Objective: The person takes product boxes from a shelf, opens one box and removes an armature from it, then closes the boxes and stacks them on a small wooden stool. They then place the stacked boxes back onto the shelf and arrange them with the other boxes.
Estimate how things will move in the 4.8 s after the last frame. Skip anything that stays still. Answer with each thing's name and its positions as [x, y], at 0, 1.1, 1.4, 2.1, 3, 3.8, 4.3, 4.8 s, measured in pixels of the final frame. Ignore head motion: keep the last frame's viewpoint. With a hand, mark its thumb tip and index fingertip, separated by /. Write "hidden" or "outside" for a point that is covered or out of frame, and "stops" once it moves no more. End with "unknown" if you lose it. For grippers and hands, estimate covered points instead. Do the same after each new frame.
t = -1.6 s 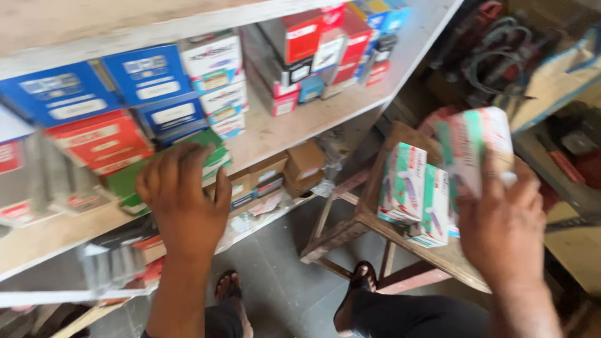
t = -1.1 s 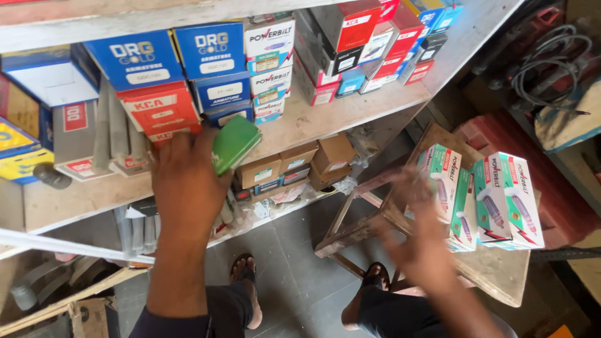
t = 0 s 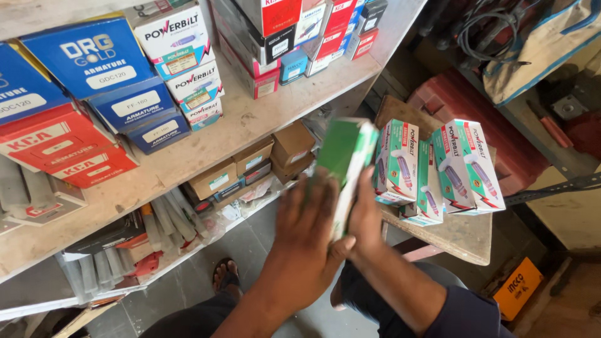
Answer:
green armature box: [346, 174] [68, 162] outside outside outside stops
white and teal Powerbilt armature box: [174, 39] [174, 39] [174, 39] [174, 39] [174, 39] [178, 39] [200, 73] [284, 209]
stack of two Powerbilt boxes: [198, 97] [198, 97] [198, 97] [198, 97] [198, 97] [203, 86] [212, 83] [220, 80]
left hand: [350, 236]/[331, 180] [194, 194]/[93, 226] [30, 218]/outside [46, 183]/outside [203, 197]/[167, 184] [203, 168]/[175, 147] [239, 140]/[173, 105] [235, 137]/[185, 117]
right hand: [373, 172]/[335, 165] [320, 222]/[311, 186] [323, 213]/[318, 176] [305, 224]/[294, 192] [266, 228]/[263, 185] [184, 112]/[230, 53] [232, 162]/[264, 120] [317, 234]/[327, 192]

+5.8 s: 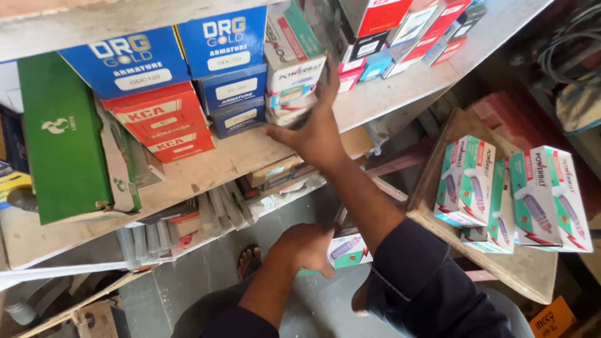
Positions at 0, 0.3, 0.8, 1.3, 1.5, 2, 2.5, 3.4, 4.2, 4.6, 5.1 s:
white and teal Powerbilt armature box: [338, 252] [346, 252] [348, 249] [418, 214] [446, 217] [435, 222] [425, 228] [487, 244] [557, 310] [509, 250] [482, 263]
stack of two Powerbilt boxes: [294, 70] [288, 66] [282, 82] stops
left hand: [324, 278]/[331, 236] [333, 277]/[338, 234] [337, 277]/[343, 237] [412, 254]/[383, 178] [412, 258]/[427, 200] [391, 247]/[394, 201] [371, 241]/[372, 201] [442, 274]/[437, 217] [448, 284]/[501, 249] [427, 236]/[413, 189] outside/[503, 266]
right hand: [270, 128]/[335, 58] [277, 114]/[290, 64] [334, 84]/[327, 42] [400, 255]/[404, 205] [408, 239]/[430, 198] [412, 244]/[437, 194] [442, 245]/[417, 200] [466, 268]/[484, 213] [526, 330]/[579, 289] [554, 276]/[573, 229] [461, 211]/[434, 217]

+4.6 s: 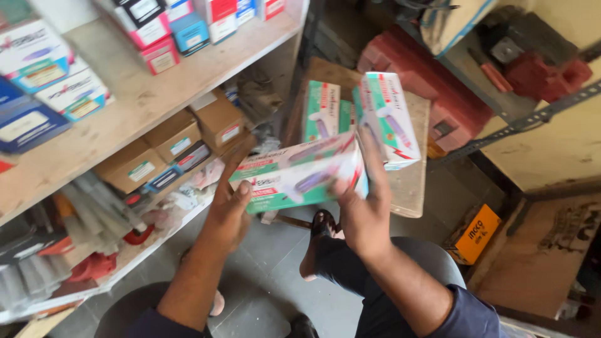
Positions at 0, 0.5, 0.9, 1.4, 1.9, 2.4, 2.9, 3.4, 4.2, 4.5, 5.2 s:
white and teal Powerbilt armature box: [299, 174] [282, 194] [257, 191] [198, 160] [156, 96] [141, 87] [190, 137] [489, 135] [411, 176] stops
slim white and teal Powerbilt box: [347, 116] [347, 116] [347, 116] [347, 116] [347, 116] [347, 116] [347, 116] [347, 116] [347, 116] [347, 116] [348, 192]
left hand: [246, 184]/[251, 144] [192, 260]/[262, 189] [253, 253]/[224, 189] [104, 164]/[131, 156] [119, 168]/[136, 150] [151, 164]/[148, 140] [180, 175]/[199, 141] [317, 183]/[321, 152] [329, 185]/[351, 167] [326, 187]/[326, 154] [290, 173]/[307, 145]
right hand: [343, 185]/[368, 138] [310, 151]/[291, 165] [284, 150]/[261, 168] [244, 162]/[230, 154] [175, 145]/[191, 114] [159, 141]/[171, 93] [238, 224]/[226, 167] [415, 204]/[505, 164] [431, 177]/[462, 165] [336, 205]/[373, 178] [341, 237]/[359, 224]

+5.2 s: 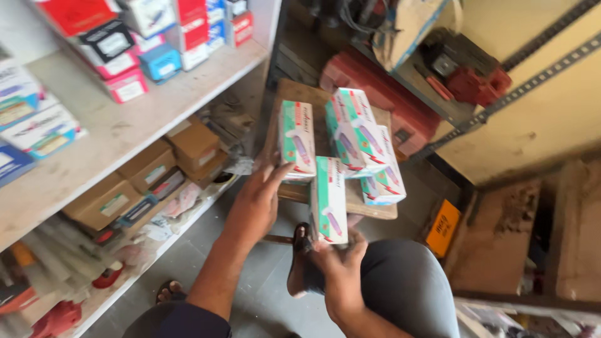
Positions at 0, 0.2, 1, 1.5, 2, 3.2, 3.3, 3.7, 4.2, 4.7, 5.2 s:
slim white and teal Powerbilt box: [330, 200] [330, 199] [124, 114] [119, 105] [68, 82] stops
large red KCA box: [85, 13] [85, 13] [85, 13] [85, 13] [85, 13] [67, 17] [86, 23] [147, 152] [127, 205] [128, 209] [134, 207]
black box with white label: [105, 43] [105, 43] [105, 43] [105, 43] [105, 43] [105, 48] [122, 59] [107, 166] hidden hidden hidden
pair of pink-red and grey KCA boxes: [120, 75] [120, 75] [120, 75] [120, 75] [120, 75] [120, 75] [120, 75] [120, 75] [120, 75] [88, 39] [99, 42]
left hand: [273, 187]/[289, 160] [273, 190]/[282, 158] [141, 173]/[109, 152] [165, 173]/[143, 152] [151, 179]/[123, 158] [148, 174]/[120, 155] [141, 171]/[106, 150] [66, 201]/[85, 141] [85, 220]/[130, 181] [82, 232]/[137, 185] [90, 230]/[134, 186]
right hand: [328, 242]/[342, 229] [343, 236]/[331, 234] [151, 152]/[151, 126] [162, 142]/[169, 141] [104, 83]/[133, 34] [66, 49]/[81, 8] [82, 61]/[103, 30] [146, 209]/[168, 169] [186, 130]/[186, 109] [105, 80]/[142, 41] [101, 78]/[146, 45]

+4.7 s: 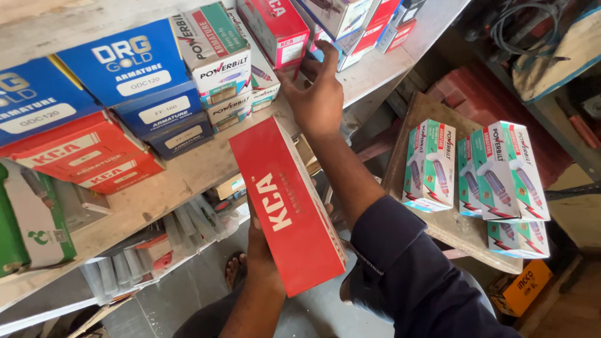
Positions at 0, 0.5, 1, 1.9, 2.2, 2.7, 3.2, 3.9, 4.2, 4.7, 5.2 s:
large red KCA box: [286, 205] [291, 204] [293, 199] [326, 189] [344, 185] [342, 115] [363, 120] [311, 68] [300, 54] [292, 45] [292, 47]
black box with white label: hidden hidden hidden [304, 219] [314, 206] [320, 165] [352, 147] [322, 106] [306, 98] [306, 90] [306, 90]
pair of pink-red and grey KCA boxes: [278, 33] [283, 36] [304, 59] [470, 153] stops
left hand: [254, 218]/[290, 180] [260, 218]/[286, 180] [263, 219]/[275, 175] [299, 209]/[285, 162] [316, 203]/[293, 163] [322, 169]/[312, 136] [350, 186]/[323, 140] [331, 170]/[323, 149] [315, 171]/[316, 163] [308, 169]/[312, 162] [309, 172]/[315, 164]
right hand: [277, 73]/[321, 40] [274, 70]/[321, 44] [287, 104]/[334, 72] [440, 190]/[513, 180] [342, 289]/[410, 229] [350, 168]/[376, 135] [369, 174]/[396, 145] [304, 130]/[340, 103] [290, 101]/[342, 75] [297, 120]/[303, 112] [275, 91]/[331, 61]

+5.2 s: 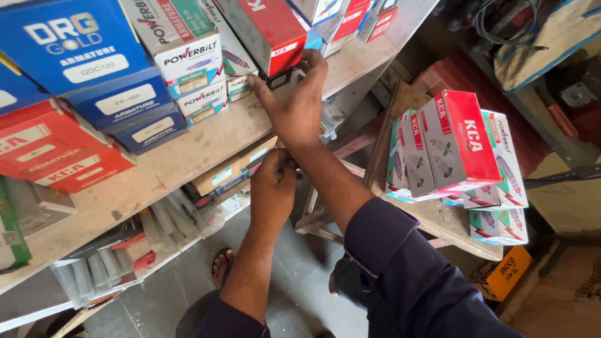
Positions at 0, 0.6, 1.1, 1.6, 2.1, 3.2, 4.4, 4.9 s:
large red KCA box: [268, 33] [305, 124] [332, 83] [259, 29] stops
white box with armature picture: [317, 9] [317, 9] [317, 9] [317, 9] [317, 9] [334, 26] [310, 20] [345, 4]
small red KCA box: hidden hidden hidden [292, 20] hidden [305, 55] [288, 140] [282, 138]
left hand: [290, 164]/[296, 156] [296, 191]/[277, 141] [260, 175]/[245, 120] [257, 173]/[248, 138] [264, 180]/[257, 152] [290, 166]/[284, 126] [274, 170]/[274, 137] [266, 169]/[273, 135]
right hand: [252, 80]/[308, 48] [314, 159]/[342, 120] [341, 137]/[389, 111] [263, 77]/[309, 40] [306, 46]/[319, 26] [317, 55]/[400, 9] [303, 47]/[341, 38] [328, 19]/[343, 9]

